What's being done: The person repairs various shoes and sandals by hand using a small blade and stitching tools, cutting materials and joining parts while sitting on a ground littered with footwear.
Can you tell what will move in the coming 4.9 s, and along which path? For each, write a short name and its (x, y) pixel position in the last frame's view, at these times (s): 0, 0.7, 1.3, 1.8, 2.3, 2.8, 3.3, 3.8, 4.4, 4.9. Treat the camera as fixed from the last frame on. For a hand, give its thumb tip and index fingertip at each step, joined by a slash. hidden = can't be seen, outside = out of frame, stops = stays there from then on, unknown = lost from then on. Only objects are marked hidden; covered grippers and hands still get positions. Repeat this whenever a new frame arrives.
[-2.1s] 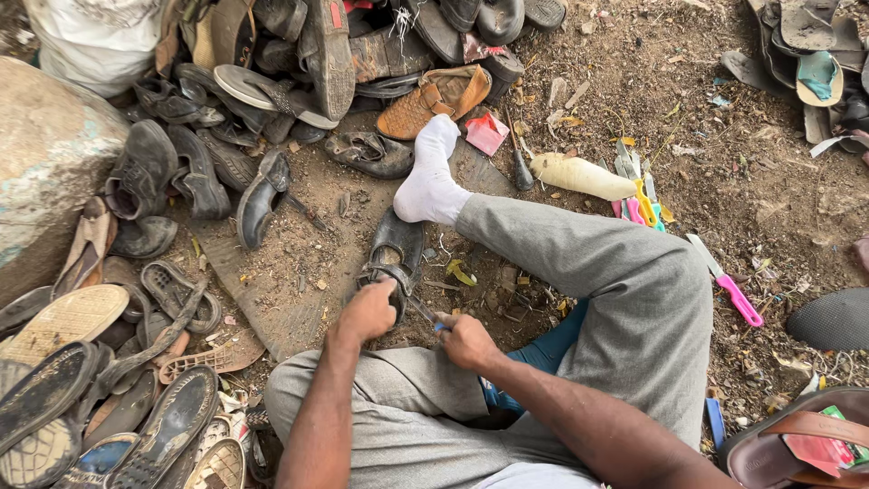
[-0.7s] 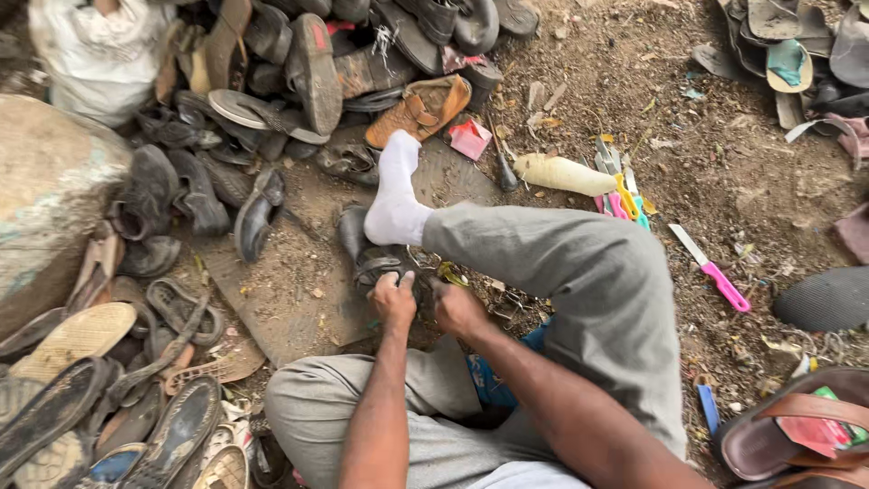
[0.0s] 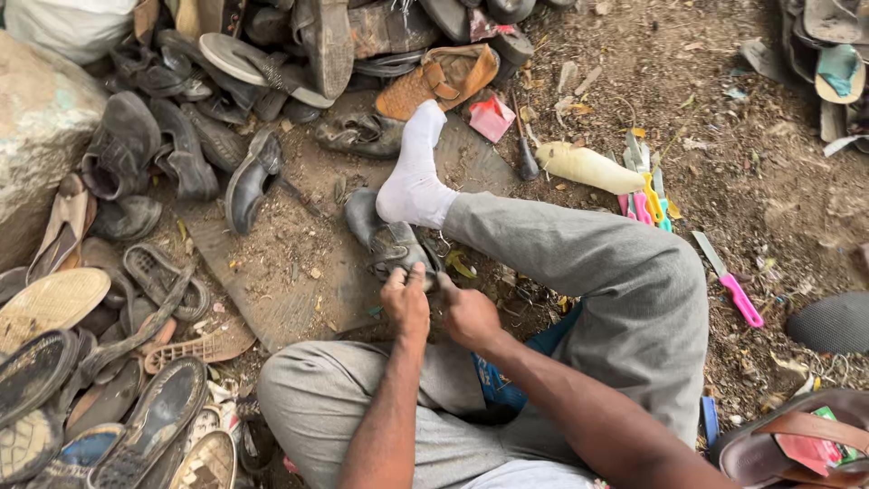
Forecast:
blue-handled knife: (437, 268) (402, 266) (735, 77) (452, 297) (430, 295) (442, 302) (452, 279) (430, 278) (417, 309) (432, 280)
black strapped shoe with gridded sole: (387, 244) (380, 257) (384, 247) (390, 245) (385, 244) (397, 239) (374, 292) (368, 288) (376, 282) (388, 275)
left hand: (417, 265)/(419, 283) (395, 317)/(398, 310) (412, 304)/(408, 299) (429, 267)/(415, 275) (399, 250)/(407, 252) (430, 276)/(428, 262) (424, 266)/(417, 273) (414, 251)/(407, 263) (358, 246)/(367, 249) (415, 257)/(403, 253)
right hand: (450, 316)/(441, 284) (417, 273)/(419, 260) (615, 171)/(619, 175) (450, 300)/(455, 297) (430, 306)/(435, 307) (442, 310)/(438, 320) (458, 293)/(463, 293) (429, 279)/(433, 285) (423, 321)/(428, 322) (435, 288)/(440, 286)

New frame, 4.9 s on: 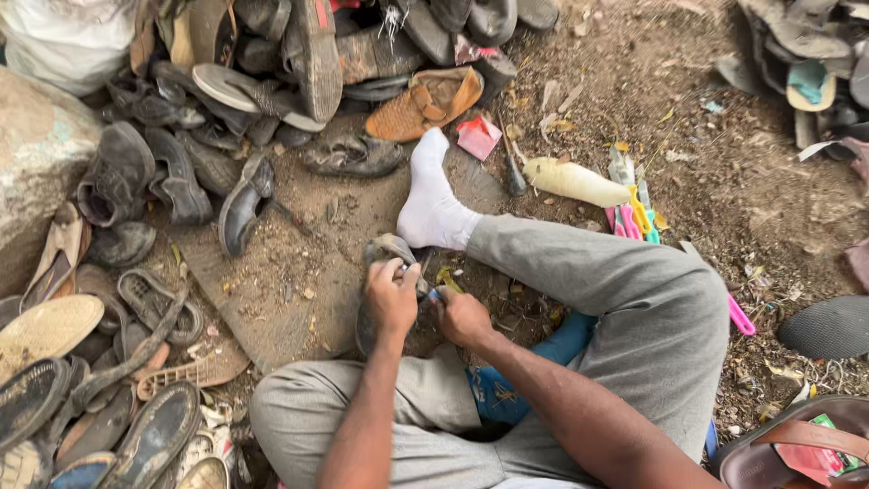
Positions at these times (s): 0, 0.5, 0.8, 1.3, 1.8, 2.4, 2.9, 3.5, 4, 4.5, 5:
blue-handled knife: (430, 292) (435, 289) (434, 291) (421, 312) (427, 336) (438, 363) (447, 324) (406, 244) (430, 282) (431, 313) (506, 299)
black strapped shoe with gridded sole: (386, 288) (400, 282) (408, 281) (401, 289) (405, 289) (409, 255) stops
black leather shoe upper: hidden hidden hidden hidden hidden (369, 307) (363, 283) (376, 260) (379, 300) (372, 349) (246, 368)
left hand: (414, 270)/(402, 266) (426, 315)/(411, 305) (422, 307)/(411, 314) (410, 300)/(402, 310) (407, 294)/(409, 301) (379, 291)/(371, 288) (409, 295)/(384, 297) (407, 273)/(391, 286) (385, 298)/(382, 322) (397, 341)/(402, 357) (244, 367)/(261, 369)
right hand: (434, 300)/(439, 298) (434, 294)/(437, 293) (434, 294)/(437, 294) (421, 320)/(429, 323) (425, 348)/(428, 355) (439, 388)/(437, 397) (455, 349)/(454, 359) (423, 257)/(412, 242) (443, 293)/(424, 282) (450, 339)/(422, 319) (539, 321)/(519, 298)

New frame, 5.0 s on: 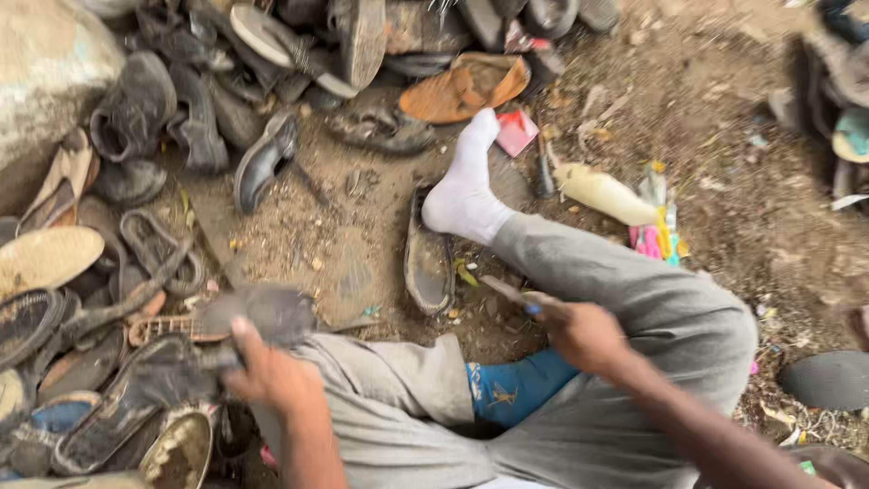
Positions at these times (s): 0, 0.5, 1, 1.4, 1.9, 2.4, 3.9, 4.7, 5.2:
blue-handled knife: (517, 297) (526, 282) (523, 283) (491, 281) (488, 272) (495, 294) (434, 255) (421, 270) (423, 310)
black strapped shoe with gridded sole: (429, 254) (429, 254) (165, 269) hidden hidden hidden hidden hidden hidden
glossy black buckle shoe: (266, 160) (266, 160) (266, 160) (266, 160) (365, 222) (385, 230) (401, 234) (404, 234) (404, 245)
left hand: (244, 325)/(259, 330) (421, 264)/(389, 265) (183, 340)/(195, 331) (286, 158)/(242, 144) (386, 232)/(394, 245) (411, 247)/(387, 238) (403, 250)/(400, 248) (410, 248)/(405, 246) (409, 248)/(409, 247)
right hand: (548, 324)/(531, 299) (546, 305)/(540, 284) (545, 308)/(538, 284) (512, 298)/(502, 278) (508, 289)/(499, 270) (514, 312)/(506, 289) (458, 289)/(444, 254) (422, 277)/(423, 266) (428, 319)/(427, 312)

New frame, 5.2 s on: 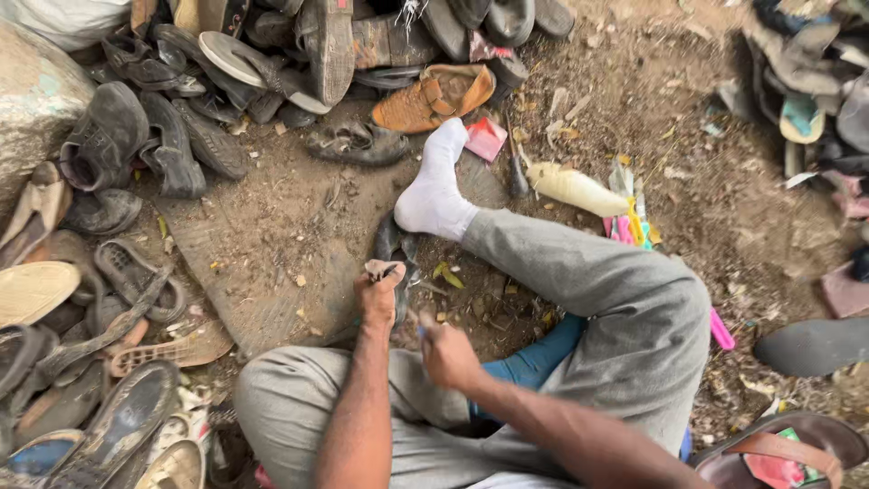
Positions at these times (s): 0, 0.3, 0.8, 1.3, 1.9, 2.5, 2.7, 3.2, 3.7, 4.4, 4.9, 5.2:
blue-handled knife: (420, 327) (421, 317) (456, 331) (453, 330) (444, 314) (459, 334) (455, 305) (446, 302) (443, 317) (459, 283) (434, 267) (434, 277)
glossy black buckle shoe: (395, 262) (397, 258) (414, 265) (413, 268) (408, 264) (419, 257) (417, 250) (418, 247) (418, 251) (386, 278) (364, 279) (364, 277)
left hand: (401, 265)/(400, 264) (406, 264)/(403, 260) (407, 293)/(411, 294) (422, 314)/(408, 303) (443, 297)/(433, 300) (449, 286)/(435, 290) (444, 278)/(438, 292) (428, 266)/(425, 275) (441, 270)/(441, 275) (431, 279)/(433, 285) (415, 256)/(401, 261) (416, 257)/(401, 258)
right hand: (425, 337)/(424, 329) (423, 331)/(425, 328) (462, 345)/(462, 324) (461, 345)/(458, 324) (454, 333)/(444, 314) (468, 350)/(471, 348) (452, 317)/(455, 320) (445, 311)/(449, 311) (440, 320)/(445, 318) (466, 306)/(462, 293) (447, 273)/(437, 272) (439, 281)/(440, 286)

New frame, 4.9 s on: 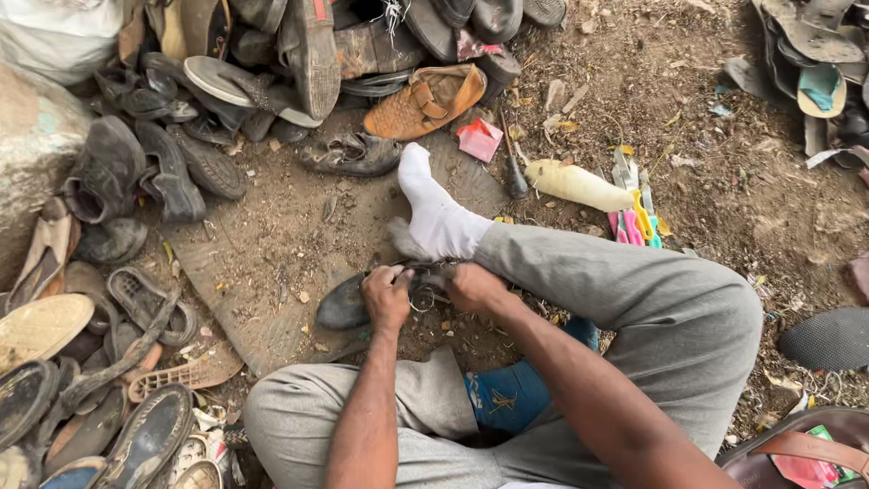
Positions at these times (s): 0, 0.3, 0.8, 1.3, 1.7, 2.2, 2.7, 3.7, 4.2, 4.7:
blue-handled knife: (434, 278) (435, 288) (414, 300) (439, 294) (419, 274) (413, 303) (429, 341) (431, 352) (435, 318) (423, 329)
glossy black buckle shoe: (367, 295) (366, 293) (360, 295) (384, 289) (393, 268) (387, 270) (390, 278) (409, 293) (424, 304) (424, 304)
left hand: (415, 269)/(402, 274) (415, 270)/(402, 271) (393, 264)/(390, 265) (402, 251)/(387, 253) (410, 276)/(401, 273) (395, 271)/(388, 268) (409, 316)/(390, 300) (400, 295)/(404, 286) (393, 317)/(362, 316) (396, 319)/(381, 333)
right hand: (448, 284)/(439, 283) (440, 293)/(442, 297) (416, 305)/(423, 305) (440, 296)/(443, 288) (422, 284)/(422, 279) (409, 314)/(412, 313) (435, 350)/(437, 343) (426, 360)/(430, 364) (451, 342)/(446, 328) (438, 345)/(423, 329)

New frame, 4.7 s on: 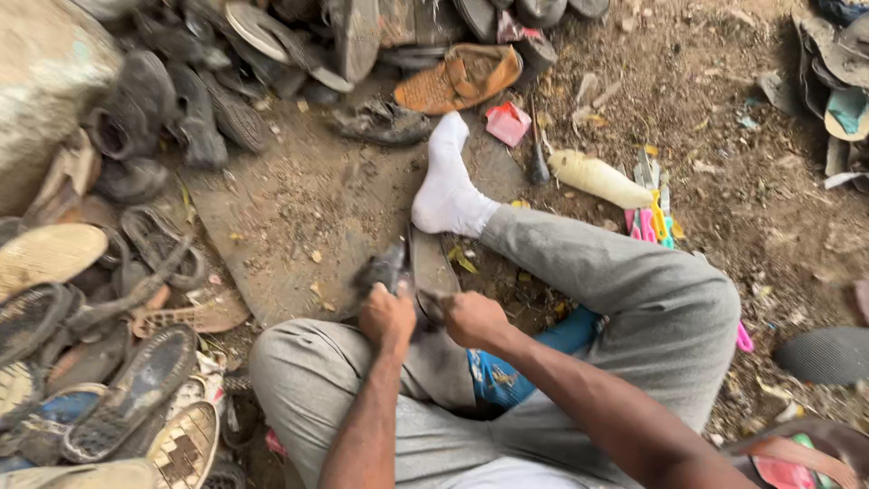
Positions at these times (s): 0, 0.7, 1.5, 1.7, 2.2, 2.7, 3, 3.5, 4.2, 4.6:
blue-handled knife: (434, 297) (496, 319) (484, 311) (476, 304) (474, 287) (476, 274) (478, 267) (461, 274) (455, 279) (451, 296)
black shoe upper with strap: (390, 278) (340, 319) (423, 267) (431, 271) (312, 303) hidden hidden hidden hidden hidden
worn dusty black shoe: (380, 122) (380, 122) (380, 122) (380, 122) (380, 122) (380, 122) (380, 122) (380, 122) (380, 200) (392, 245)
left hand: (407, 286)/(391, 298) (363, 306)/(348, 307) (455, 300)/(425, 281) (474, 314)/(431, 269) (306, 312)/(291, 305) (582, 210)/(567, 177) (426, 280)/(430, 287) (254, 262)/(248, 250) (381, 237)/(373, 232) (401, 262)/(396, 263)
right hand: (447, 314)/(433, 298) (518, 337)/(496, 322) (504, 323)/(498, 311) (490, 315)/(479, 295) (489, 305)/(479, 284) (510, 284)/(503, 266) (496, 284)/(487, 270) (481, 288)/(474, 273) (475, 291)/(466, 279) (467, 319)/(459, 300)

